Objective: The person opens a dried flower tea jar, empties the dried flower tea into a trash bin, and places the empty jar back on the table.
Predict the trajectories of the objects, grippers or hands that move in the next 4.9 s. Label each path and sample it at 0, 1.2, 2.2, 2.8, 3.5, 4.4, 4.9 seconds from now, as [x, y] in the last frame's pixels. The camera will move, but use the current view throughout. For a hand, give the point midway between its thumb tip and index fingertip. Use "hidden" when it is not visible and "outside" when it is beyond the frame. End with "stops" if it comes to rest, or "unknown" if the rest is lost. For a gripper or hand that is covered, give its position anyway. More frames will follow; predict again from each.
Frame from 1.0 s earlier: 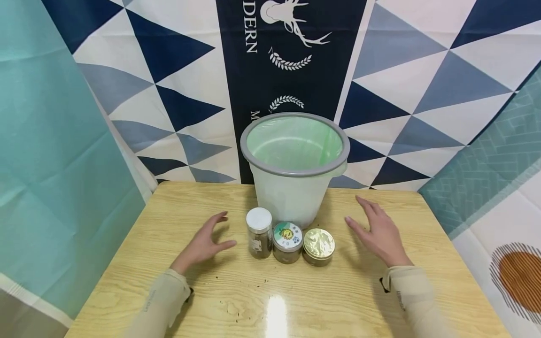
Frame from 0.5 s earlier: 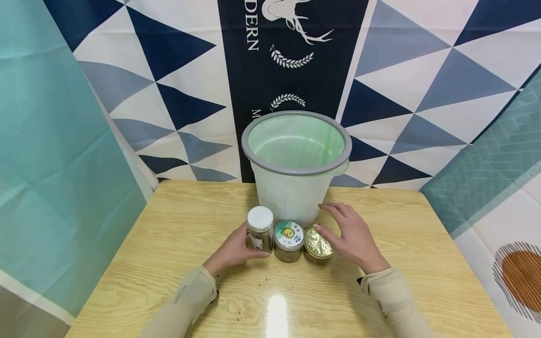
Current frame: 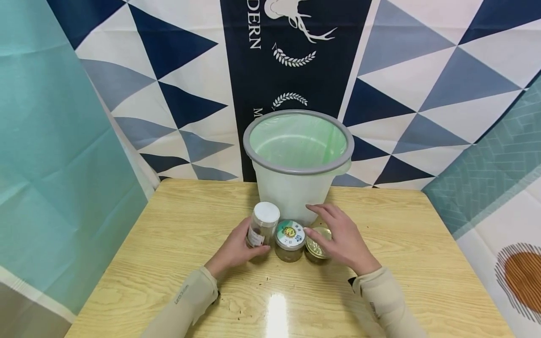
clear jar with floral label: [262, 229] [270, 224] [279, 229] [278, 227] [280, 224] [278, 229] [276, 229]
white round jar lid: [266, 212] [292, 214] [306, 217] [308, 217] [309, 213] [305, 219] [303, 219]
left hand: [275, 232] [272, 231] [281, 234] [281, 230] [286, 230] [284, 235] [283, 235]
right hand: [314, 218] [307, 206] [305, 213] [308, 212] [309, 209] [302, 209] [302, 213]

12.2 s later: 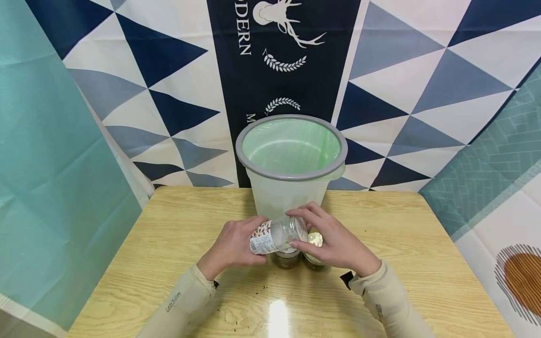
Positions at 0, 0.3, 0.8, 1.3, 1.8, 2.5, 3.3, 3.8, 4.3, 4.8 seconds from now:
clear jar with floral label: [271, 236] [271, 235] [269, 234] [269, 231] [266, 230] [266, 231] [266, 229] [262, 225] [241, 204] [239, 194]
white round jar lid: [301, 230] [303, 229] [310, 226] [340, 225] [357, 227] [359, 235] [353, 247] stops
left hand: [276, 241] [276, 240] [272, 239] [272, 237] [269, 236] [269, 237] [269, 236] [266, 231] [248, 211] [244, 199]
right hand: [298, 229] [300, 228] [313, 226] [343, 225] [359, 224] [360, 232] [358, 247] [358, 244] [364, 193] [317, 162]

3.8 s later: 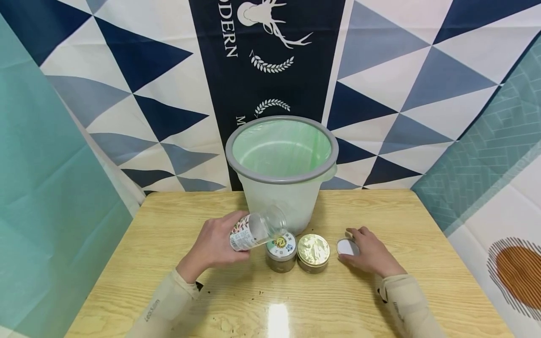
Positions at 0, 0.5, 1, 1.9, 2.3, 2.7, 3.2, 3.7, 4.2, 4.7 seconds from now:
clear jar with floral label: [254, 229] [232, 209] [229, 198] [223, 175] [227, 153] [231, 129] [232, 109] [233, 101] [235, 103] [238, 105]
left hand: [258, 235] [239, 215] [235, 204] [228, 182] [230, 160] [232, 136] [231, 116] [230, 103] [233, 102] [235, 100]
right hand: [352, 244] [356, 193] [307, 164] [307, 176] stops

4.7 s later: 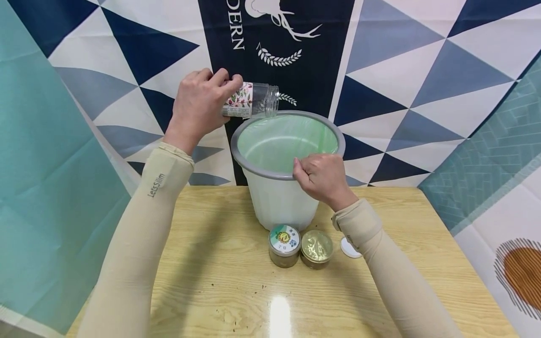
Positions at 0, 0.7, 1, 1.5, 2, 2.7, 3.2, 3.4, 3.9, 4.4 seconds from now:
left hand: [241, 94] [240, 89] [242, 86] [245, 85] [247, 85] [250, 82] [250, 82] [249, 83] [251, 83] [256, 86]

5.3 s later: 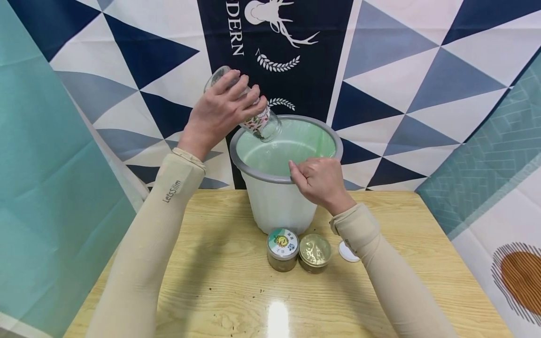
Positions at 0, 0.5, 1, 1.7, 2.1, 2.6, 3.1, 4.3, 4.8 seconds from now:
clear jar with floral label: [249, 108] [252, 108] [254, 112] [256, 114] [257, 120] [257, 126] [220, 127] [198, 157] [200, 179]
left hand: [257, 92] [260, 91] [265, 101] [266, 102] [265, 105] [256, 118] [231, 133] [214, 158] [215, 178]
right hand: [310, 175] [310, 176] [310, 176] [310, 176] [310, 176] [309, 176] [309, 176] [297, 168] [237, 175]

